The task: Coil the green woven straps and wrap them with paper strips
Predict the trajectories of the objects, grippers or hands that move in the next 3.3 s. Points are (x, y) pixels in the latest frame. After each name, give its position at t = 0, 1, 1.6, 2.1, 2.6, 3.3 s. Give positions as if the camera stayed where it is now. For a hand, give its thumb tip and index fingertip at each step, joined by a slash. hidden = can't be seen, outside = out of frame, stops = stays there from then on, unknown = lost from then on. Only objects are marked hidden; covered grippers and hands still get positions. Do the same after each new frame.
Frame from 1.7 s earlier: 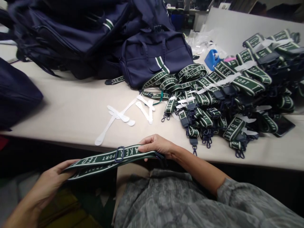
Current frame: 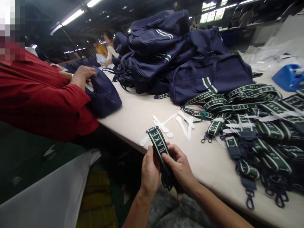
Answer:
green woven strap: (161, 155) (139, 161) (141, 163) (143, 165) (144, 160) (160, 156)
white paper strip: (161, 124) (161, 124) (161, 121) (161, 118) (158, 121) (186, 150)
left hand: (151, 146)/(160, 142) (143, 154)/(143, 154) unknown

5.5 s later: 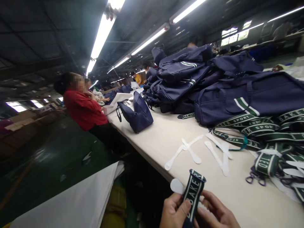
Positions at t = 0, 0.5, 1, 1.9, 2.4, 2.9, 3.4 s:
green woven strap: (192, 195) (201, 203) (212, 203) (207, 195) stops
white paper strip: (181, 189) (192, 196) (200, 200) (199, 183) stops
left hand: (192, 202)/(196, 200) (202, 213)/(201, 201) (212, 210)/(208, 203) (197, 183)/(197, 182) (197, 184)/(198, 185) (198, 184)/(205, 185) (194, 184)/(200, 186)

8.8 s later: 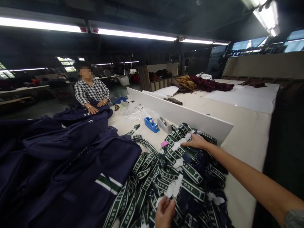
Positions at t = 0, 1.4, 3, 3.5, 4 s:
bunch of coiled green straps: (185, 166) (189, 152) (130, 114) stops
bunch of coiled green straps: hidden (187, 148) (187, 148) (187, 148) (182, 157)
pink ribbon: (164, 144) (164, 144) (164, 144) (164, 144) (183, 139)
left hand: (172, 197)/(166, 196) (185, 161)/(178, 162) (123, 125)/(120, 126) (163, 156)/(159, 159) (180, 169)/(171, 173)
right hand: (182, 144)/(186, 135) (192, 155)/(183, 153) (145, 113)/(146, 114) (193, 130)/(191, 126) (189, 143)/(189, 140)

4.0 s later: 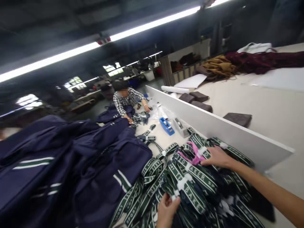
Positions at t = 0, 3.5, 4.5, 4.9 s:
bunch of coiled green straps: (192, 174) (144, 121) stops
pink ribbon: (194, 155) (157, 126) stops
bunch of coiled green straps: hidden (172, 187) (181, 203) (185, 212)
left hand: (178, 198)/(172, 194) (134, 170)/(133, 169) (168, 205)/(163, 203) (176, 220)/(166, 211)
right hand: (201, 162)/(203, 157) (172, 125)/(172, 126) (179, 185)/(181, 173) (183, 202)/(185, 188)

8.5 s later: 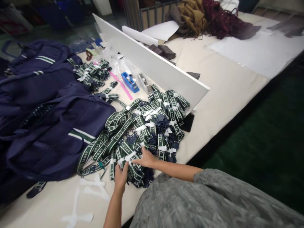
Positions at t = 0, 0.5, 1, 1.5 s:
bunch of coiled green straps: (131, 158) (131, 133) (143, 132) (141, 139)
left hand: (127, 161)/(124, 164) (128, 141)/(124, 139) unknown
right hand: (132, 164)/(139, 149) (132, 141)/(135, 133) (142, 127)/(147, 116) (158, 140)/(157, 134)

